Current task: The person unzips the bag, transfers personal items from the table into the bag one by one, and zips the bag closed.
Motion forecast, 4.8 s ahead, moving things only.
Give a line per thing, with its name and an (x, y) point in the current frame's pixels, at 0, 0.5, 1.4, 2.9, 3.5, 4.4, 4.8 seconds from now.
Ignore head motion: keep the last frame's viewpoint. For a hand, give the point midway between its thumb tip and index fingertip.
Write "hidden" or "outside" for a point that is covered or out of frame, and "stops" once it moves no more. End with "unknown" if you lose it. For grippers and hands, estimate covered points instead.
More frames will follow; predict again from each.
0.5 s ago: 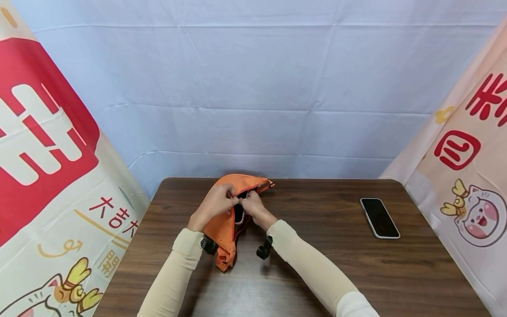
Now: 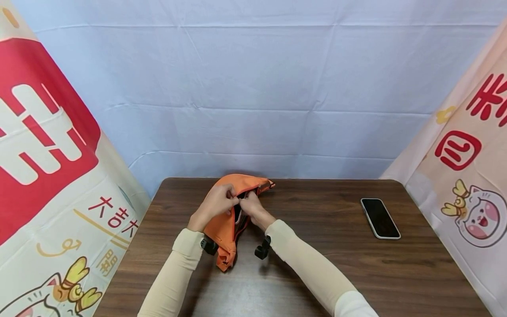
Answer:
right hand: (245, 198) (243, 199) (247, 200) (247, 201) (249, 202) (261, 196) (268, 194)

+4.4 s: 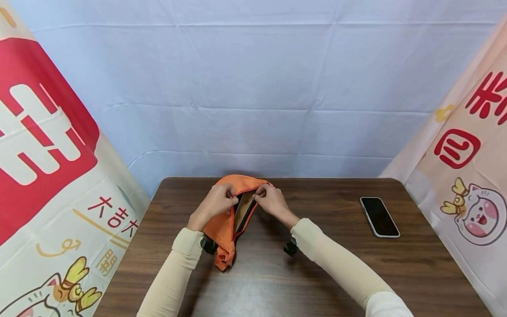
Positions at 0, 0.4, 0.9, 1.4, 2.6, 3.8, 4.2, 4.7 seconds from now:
right hand: (261, 195) (267, 194) (274, 192) (283, 190) (301, 186) (315, 184) (320, 184) (326, 182)

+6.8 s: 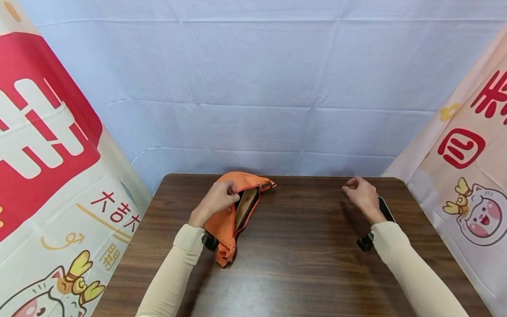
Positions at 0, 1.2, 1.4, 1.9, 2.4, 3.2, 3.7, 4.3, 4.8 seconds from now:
right hand: (351, 185) (365, 188) (367, 189) (373, 193) (380, 197) (383, 204) (383, 208) (384, 208) (388, 206)

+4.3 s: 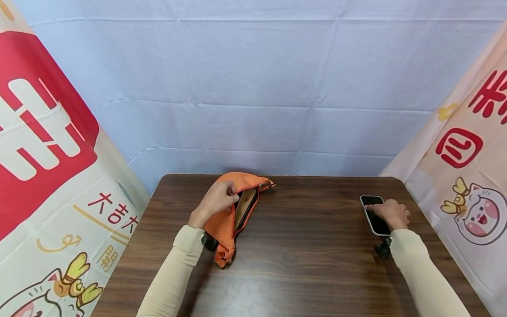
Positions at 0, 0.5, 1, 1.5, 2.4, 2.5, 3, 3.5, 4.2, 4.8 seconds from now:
smartphone with white case: (379, 216) (378, 215) (377, 213) (376, 213) (374, 211) (374, 211) (373, 211) (371, 207) (366, 206) (361, 204)
right hand: (382, 208) (386, 205) (386, 204) (384, 205) (380, 203) (380, 202) (379, 202) (377, 198) (373, 195) (367, 195)

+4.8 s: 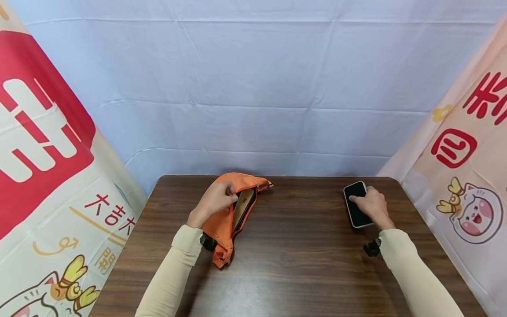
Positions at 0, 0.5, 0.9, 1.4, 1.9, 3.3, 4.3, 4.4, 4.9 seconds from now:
smartphone with white case: (359, 204) (354, 203) (350, 203) (346, 201) (342, 200) (325, 199) (315, 198) (314, 198) (308, 198)
right hand: (364, 195) (359, 193) (355, 192) (350, 191) (346, 189) (330, 187) (319, 186) (317, 186) (311, 186)

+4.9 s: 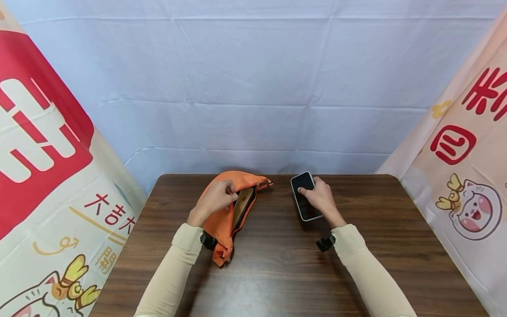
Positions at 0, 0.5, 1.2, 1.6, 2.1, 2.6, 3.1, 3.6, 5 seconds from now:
smartphone with white case: (307, 196) (300, 197) (292, 199) (289, 199) (284, 200) (277, 201) (272, 202) (267, 204) (255, 209)
right hand: (310, 185) (304, 185) (296, 188) (292, 189) (287, 188) (281, 189) (276, 190) (271, 191) (261, 196)

